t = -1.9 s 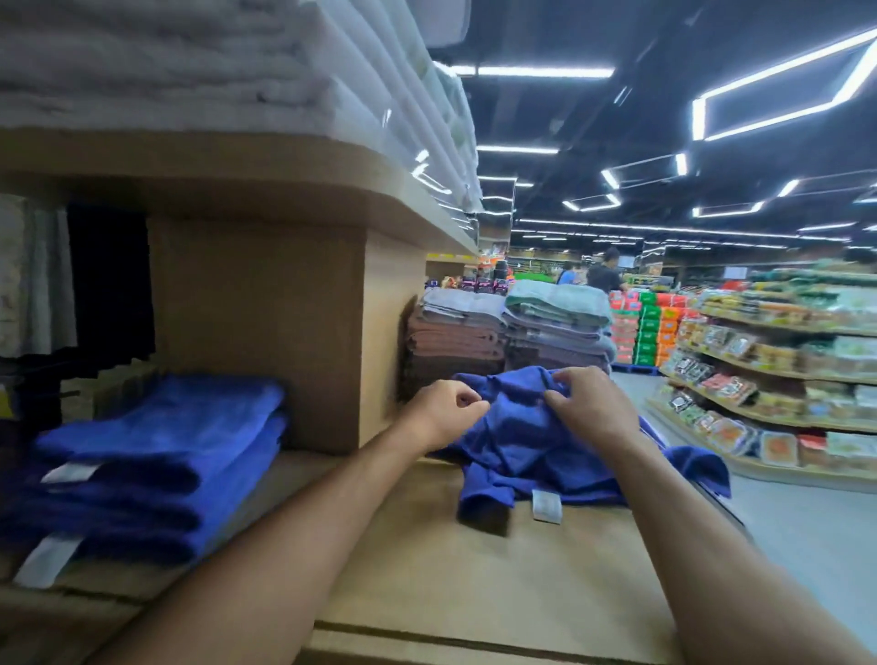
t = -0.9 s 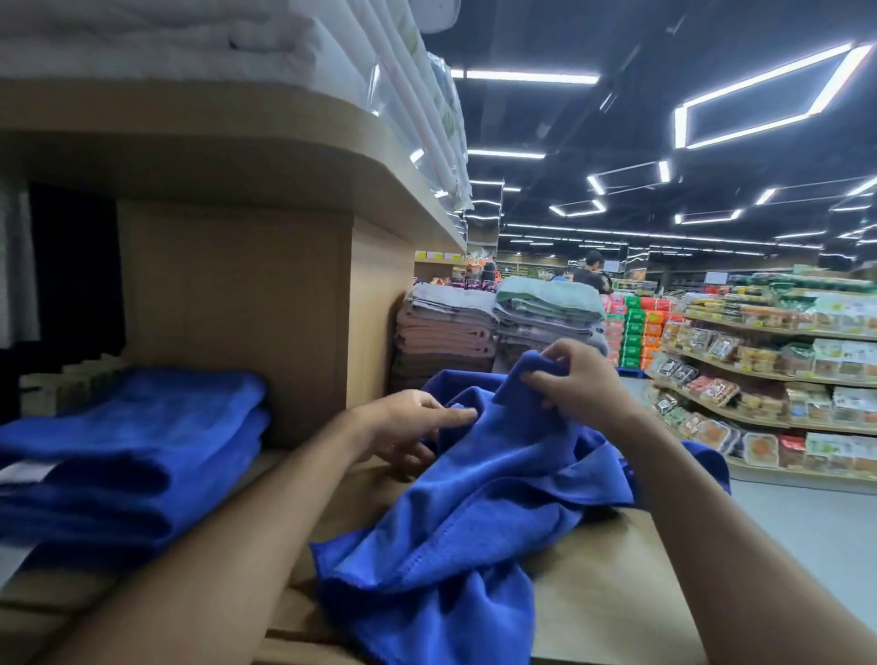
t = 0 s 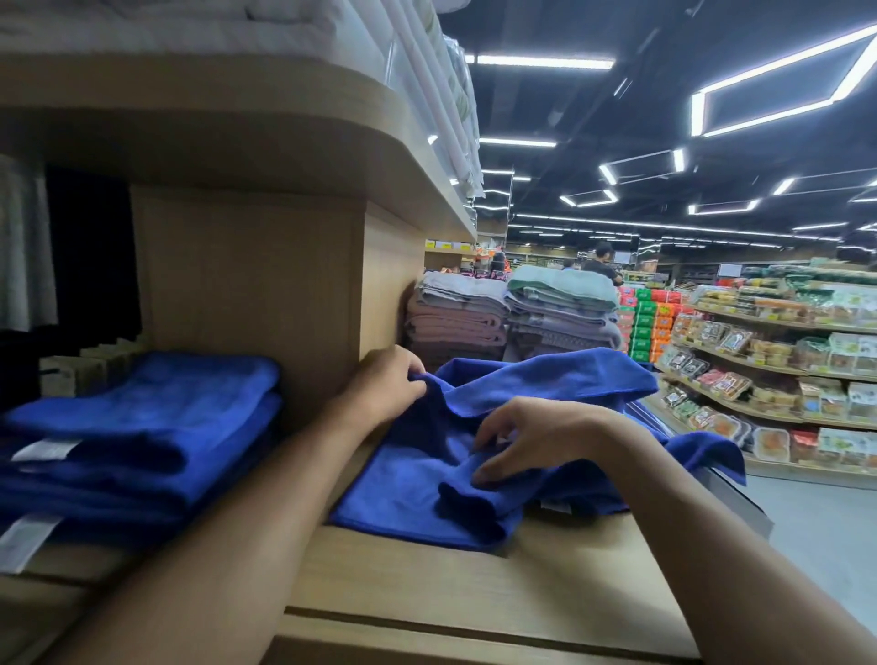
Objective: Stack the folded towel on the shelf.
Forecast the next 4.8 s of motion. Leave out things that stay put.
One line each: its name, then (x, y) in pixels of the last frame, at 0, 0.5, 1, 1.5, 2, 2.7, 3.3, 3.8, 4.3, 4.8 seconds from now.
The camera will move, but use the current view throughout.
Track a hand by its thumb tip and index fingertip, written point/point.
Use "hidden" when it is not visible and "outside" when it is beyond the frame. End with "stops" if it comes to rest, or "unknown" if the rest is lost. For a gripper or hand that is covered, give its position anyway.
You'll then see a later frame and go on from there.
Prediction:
blue towel: (466, 446) (501, 425) (476, 421) (504, 440) (496, 421) (446, 459) (421, 482) (439, 459) (475, 503) (479, 460)
left hand: (420, 385)/(421, 393) (425, 336)/(438, 349) (443, 340)/(444, 353) (437, 355)/(444, 367) (439, 361)/(433, 374) (432, 329)/(433, 337) (505, 404)/(467, 408) (428, 339)/(433, 364) (458, 406)/(462, 410) (457, 343)/(458, 356)
right hand: (475, 478)/(480, 461) (564, 346)/(536, 322) (492, 346)/(484, 357) (479, 338)/(465, 380) (421, 508)/(417, 492) (436, 583)/(430, 587) (420, 594)/(423, 593) (416, 591)/(431, 587) (432, 465)/(425, 444) (476, 362)/(470, 365)

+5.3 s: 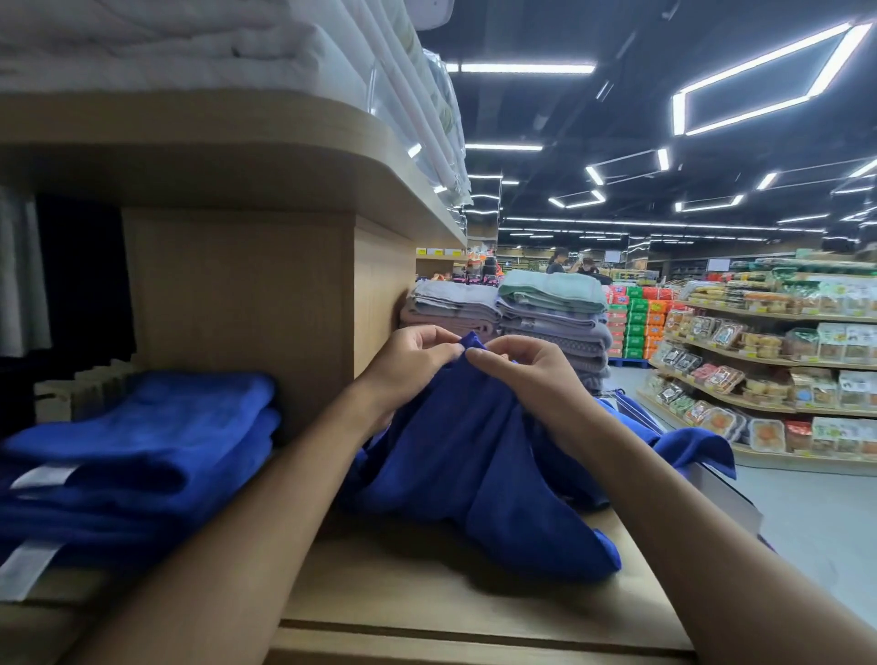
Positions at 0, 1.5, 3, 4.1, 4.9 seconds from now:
blue towel: (473, 459) (553, 418) outside (454, 635) (495, 550)
left hand: (458, 345)/(467, 347) outside outside/(44, 350) (277, 391)/(260, 416) (297, 455)/(290, 449)
right hand: (469, 349)/(472, 365) (700, 369)/(701, 376) outside/(815, 384) (634, 422)/(653, 458) (570, 442)/(570, 426)

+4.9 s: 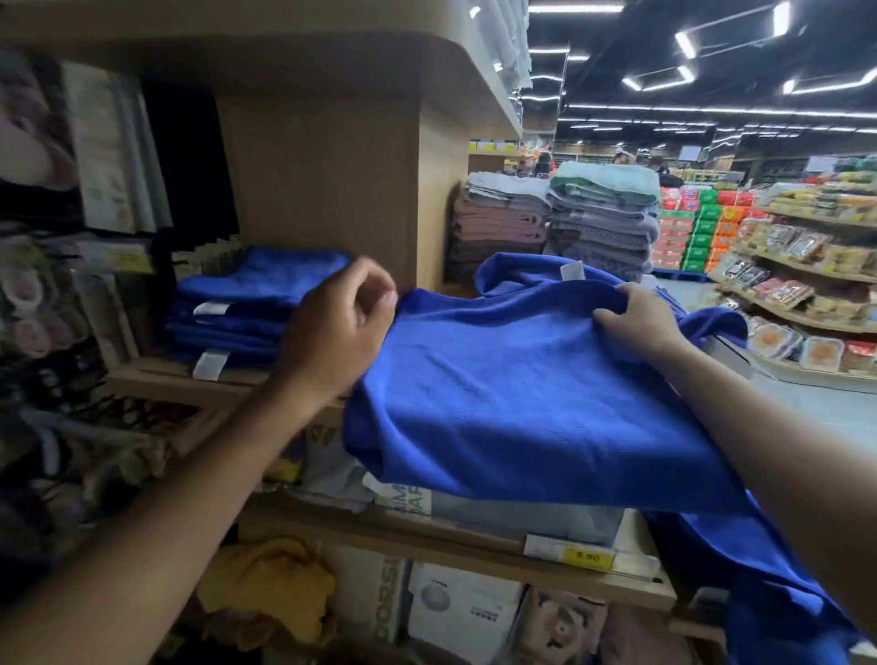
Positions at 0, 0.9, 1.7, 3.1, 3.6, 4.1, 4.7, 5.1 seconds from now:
blue towel: (528, 398) (512, 400) (520, 399) (517, 354) (519, 406) (512, 414) (531, 386) (543, 387)
left hand: (387, 297)/(381, 293) (337, 478)/(333, 466) (404, 304)/(397, 319) (371, 221)/(374, 216) (382, 336)/(403, 335) (475, 384)/(464, 346) (482, 361)/(474, 328) (524, 379)/(501, 344)
right hand: (601, 317)/(603, 306) (598, 319)/(608, 309) (617, 304)/(614, 298) (719, 270)/(703, 268) (658, 376)/(642, 394) (546, 398)/(570, 354) (603, 374)/(636, 381) (652, 385)/(669, 372)

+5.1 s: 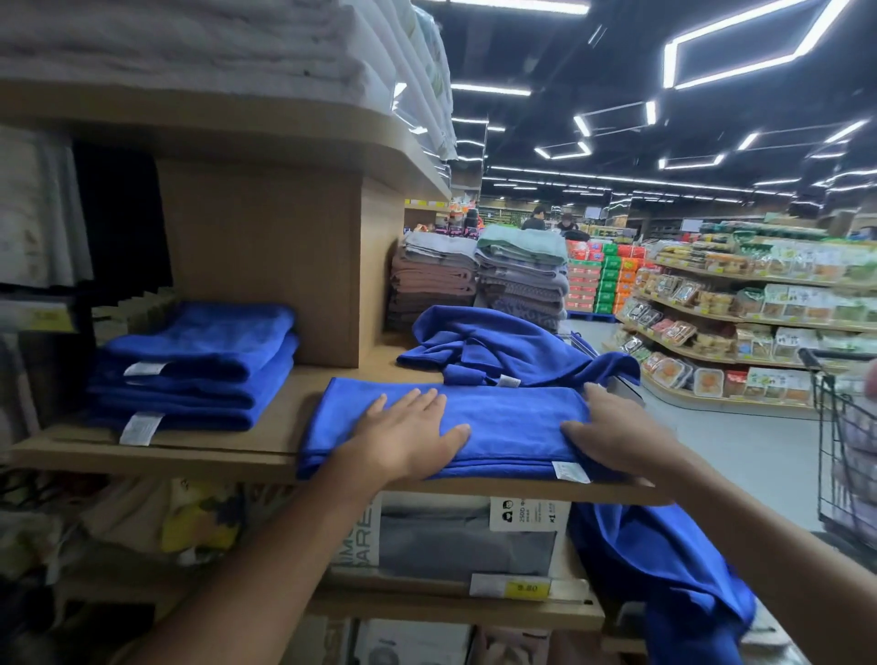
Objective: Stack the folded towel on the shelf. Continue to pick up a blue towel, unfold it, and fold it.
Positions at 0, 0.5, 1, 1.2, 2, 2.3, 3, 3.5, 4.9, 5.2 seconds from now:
blue towel: (480, 429) (482, 427) (451, 415) (412, 417) (395, 434) (398, 434) (398, 368) (276, 260) (184, 330) (184, 330)
blue towel: (507, 344) (507, 344) (507, 344) (507, 344) (507, 344) (507, 344) (507, 344) (507, 344) (503, 332) (490, 321)
left hand: (463, 423)/(440, 391) (464, 422)/(441, 391) (425, 397)/(424, 383) (334, 354)/(342, 371) (368, 395)/(366, 380) (368, 396)/(365, 372) (336, 360)/(327, 341) (210, 230)/(214, 240) (483, 372)/(494, 357) (460, 325)/(456, 354)
right hand: (570, 422)/(583, 409) (568, 396)/(579, 397) (437, 319)/(432, 332) (372, 333)/(375, 340) (382, 409)/(395, 381) (397, 395)/(409, 381) (398, 344)/(415, 310) (309, 250)/(308, 246) (513, 366)/(520, 358) (525, 293)/(522, 299)

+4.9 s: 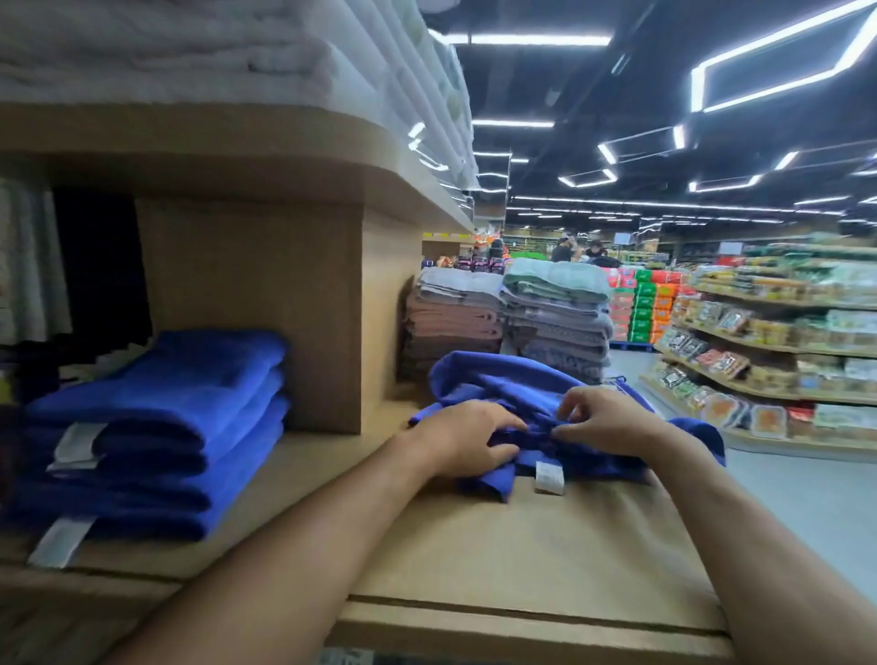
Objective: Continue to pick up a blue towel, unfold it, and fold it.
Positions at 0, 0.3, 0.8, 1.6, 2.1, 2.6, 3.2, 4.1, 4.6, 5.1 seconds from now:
blue towel: (541, 404) (524, 395) (500, 431) (513, 407) (508, 403) (500, 426) (508, 453) (544, 419) (558, 416) (566, 419)
left hand: (515, 444)/(527, 423) (484, 384)/(480, 417) (456, 391)/(474, 388) (441, 416)/(455, 394) (452, 409)/(466, 420) (429, 412)/(456, 413) (433, 401)/(447, 377) (544, 325)/(576, 310) (520, 379)/(485, 389) (523, 366)/(548, 361)
right hand: (552, 434)/(561, 423) (566, 345)/(562, 353) (521, 430)/(525, 384) (602, 380)/(591, 360) (483, 445)/(468, 407) (493, 431)/(482, 405) (511, 418)/(495, 418) (474, 494)/(477, 488) stops

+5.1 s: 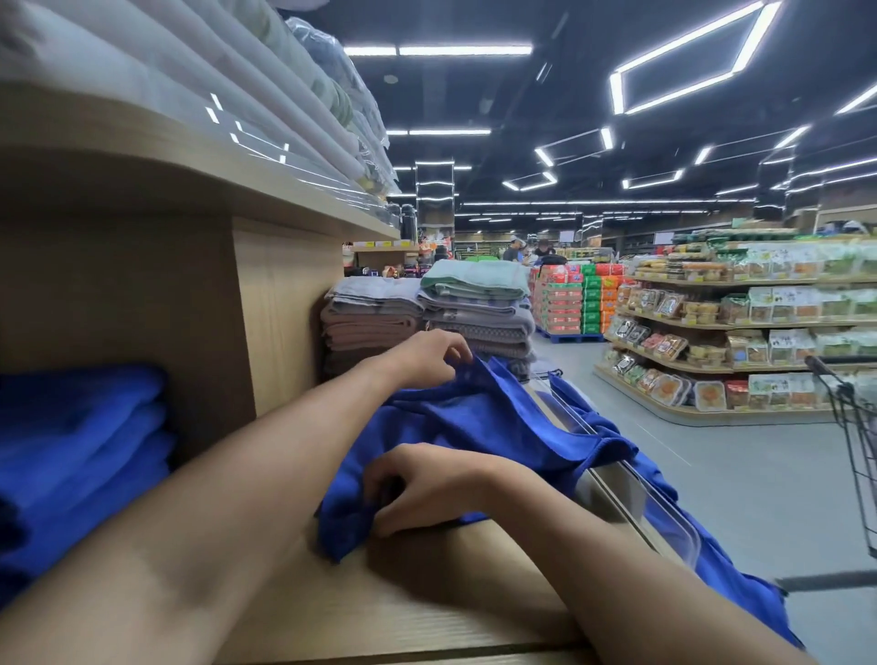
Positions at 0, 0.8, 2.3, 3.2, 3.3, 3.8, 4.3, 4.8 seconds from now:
blue towel: (459, 425) (412, 404) (393, 394) (387, 402) (386, 400) (395, 390) (403, 377) (387, 305)
left hand: (438, 371)/(464, 364) (414, 334)/(418, 341) (309, 326)/(333, 327) (282, 322)/(305, 325) (276, 320)/(299, 323) (283, 320)/(306, 324) (276, 315)/(300, 328) (172, 220)/(198, 231)
right hand: (373, 525)/(369, 514) (401, 390)/(397, 386) (468, 400)/(484, 399) (474, 436)/(465, 434) (489, 455)/(502, 438) (512, 417)/(563, 389) (527, 366)/(567, 372) (570, 208)/(588, 223)

